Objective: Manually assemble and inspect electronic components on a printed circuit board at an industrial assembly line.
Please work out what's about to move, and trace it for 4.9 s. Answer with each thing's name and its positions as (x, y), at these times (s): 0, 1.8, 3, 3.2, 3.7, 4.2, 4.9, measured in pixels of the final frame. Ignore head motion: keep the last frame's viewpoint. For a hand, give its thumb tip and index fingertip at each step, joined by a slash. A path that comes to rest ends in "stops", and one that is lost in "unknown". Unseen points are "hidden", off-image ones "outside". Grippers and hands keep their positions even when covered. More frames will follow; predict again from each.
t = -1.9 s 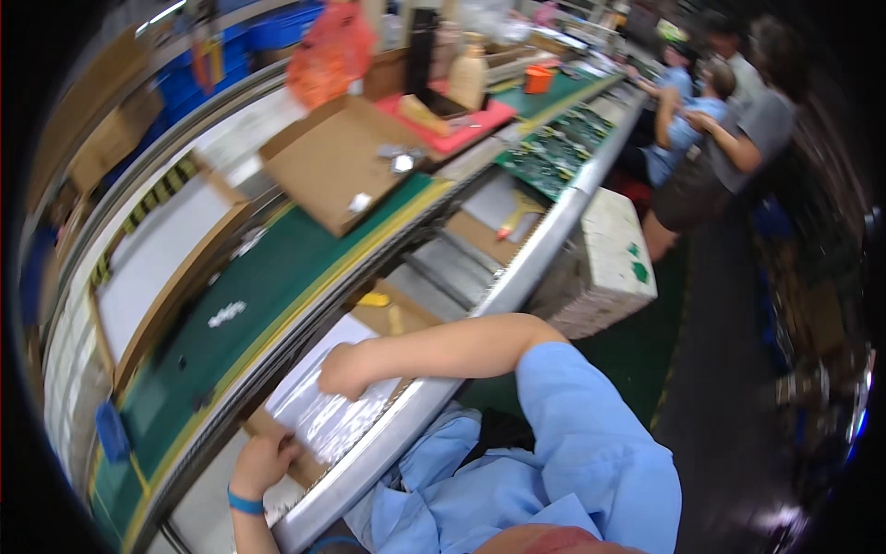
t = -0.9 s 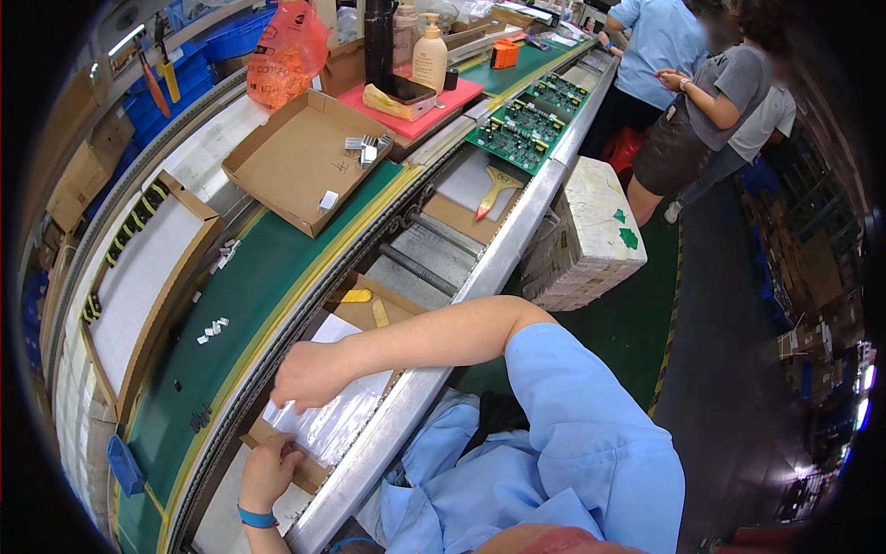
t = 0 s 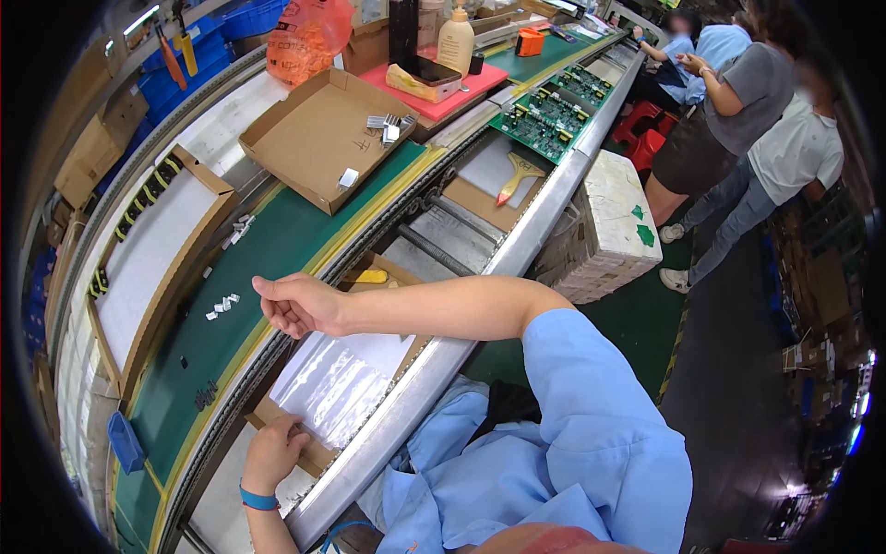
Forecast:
green circuit board: hidden hidden (195, 552) (195, 552) (195, 552) (195, 552) (254, 472)
right hand: (255, 276)/(276, 313) (267, 260)/(282, 290) (270, 266)/(283, 282) (286, 251)/(298, 261) (290, 231)/(296, 254) (283, 240)/(290, 265) (239, 281)/(235, 270)

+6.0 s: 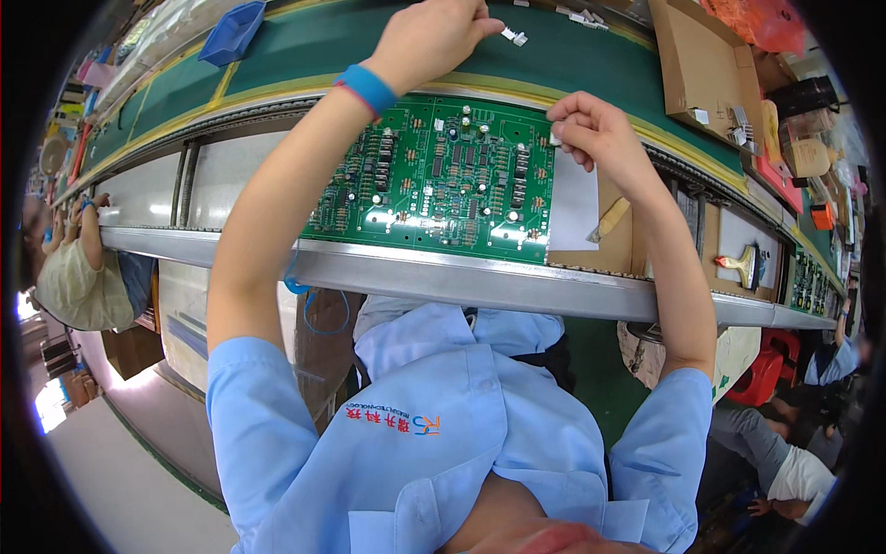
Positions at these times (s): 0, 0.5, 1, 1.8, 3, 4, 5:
green circuit board: (429, 177) (429, 177) (429, 177) (429, 177) (429, 177) (429, 177) (503, 180)
white plastic connector: (555, 137) (550, 148) (620, 177) stops
white plastic connector: (507, 32) (435, 80) (424, 133) (510, 147) stops
white plastic connector: hidden hidden (522, 37) (566, 85) (547, 202) (616, 233) (616, 233)
white plastic connector: hidden hidden (513, 37) (513, 37) (427, 156) (411, 196) (502, 208)
left hand: (496, 27)/(473, 22) (433, 87)/(447, 76) (418, 141)/(416, 123) (450, 79)/(451, 65) (424, 170)/(437, 148) (401, 207)/(409, 184) (391, 136)/(360, 150)
right hand: (553, 129)/(549, 124) (549, 151)/(552, 144) (517, 48)/(530, 35) (565, 83)/(563, 80) (546, 205)/(546, 198) (579, 163)/(583, 155) (731, 114)/(734, 107)

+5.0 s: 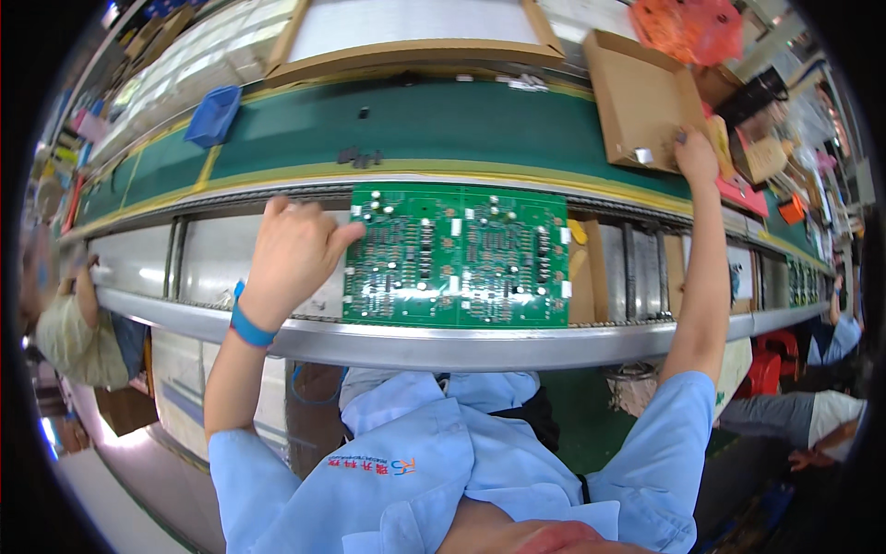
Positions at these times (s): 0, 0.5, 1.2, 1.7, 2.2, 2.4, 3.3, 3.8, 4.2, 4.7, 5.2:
finned aluminium heat sink: (682, 136) (657, 131) (564, 168) (567, 178) (572, 178) (572, 177) (565, 175) (511, 182) (507, 191) stops
small black transistor: (364, 112) (361, 103) hidden hidden (500, 217) hidden hidden hidden hidden hidden hidden
left hand: (352, 226)/(327, 239) (356, 109)/(352, 99) (417, 146)/(426, 133) (477, 198)/(484, 189) (476, 217)/(476, 212) (471, 216)/(479, 211) (396, 94)/(413, 77) (409, 119)/(408, 111) (411, 104)/(421, 93) (386, 116)/(398, 104) (367, 148)/(382, 139)
right hand: (678, 138)/(681, 129) (662, 126)/(651, 102) (575, 164)/(552, 137) (578, 164)/(555, 149) (589, 171)/(558, 156) (587, 169)/(558, 156) (582, 172)/(559, 154) (520, 185)/(512, 159) (514, 197)/(505, 167) stops

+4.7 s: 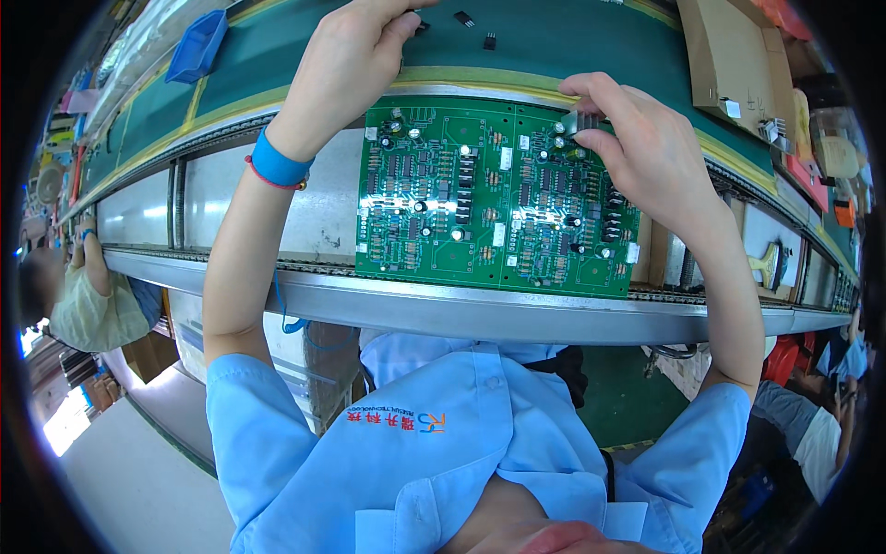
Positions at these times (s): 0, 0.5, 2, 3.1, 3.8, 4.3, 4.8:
finned aluminium heat sink: (731, 108) (731, 108) (731, 108) (722, 101) (481, 81) (418, 102) (428, 103)
small black transistor: (419, 26) hidden hidden (381, 131) hidden hidden hidden
left hand: (414, 10)/outside (388, 51)/(408, 40) (382, 141)/(386, 138) (361, 130)/(370, 124) (361, 132)/(364, 119) (344, 133)/(346, 114) (342, 138)/(342, 119)
right hand: (585, 131)/(575, 91) (591, 131)/(578, 92) (619, 141)/(616, 87) (720, 87)/(722, 97) (515, 82)/(495, 47) (451, 112)/(429, 83) (456, 116)/(430, 87)

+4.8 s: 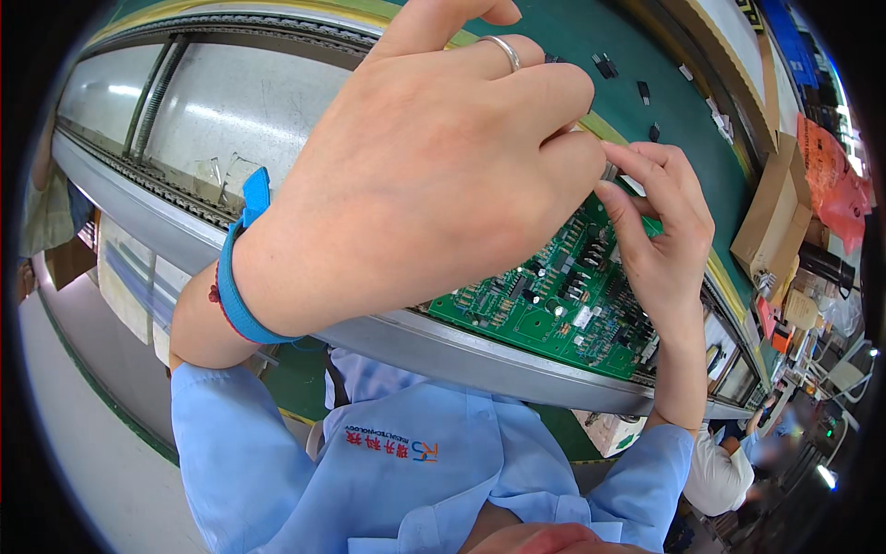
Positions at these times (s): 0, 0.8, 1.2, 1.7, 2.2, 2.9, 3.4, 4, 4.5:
black and yellow transformer: hidden hidden hidden hidden hidden (698, 302) (692, 294) (631, 206) (609, 197)
left hand: (529, 161)/(567, 152) (495, 174)/(523, 167) (446, 137)/(473, 128) (465, 140)/(485, 132) (460, 131)/(483, 126) (500, 114)/(507, 108) (497, 107)/(501, 103) (510, 112)/(516, 106) (493, 119)/(501, 123)
right hand: (601, 184)/(605, 146) (732, 31)/(740, 2) outside outside unknown

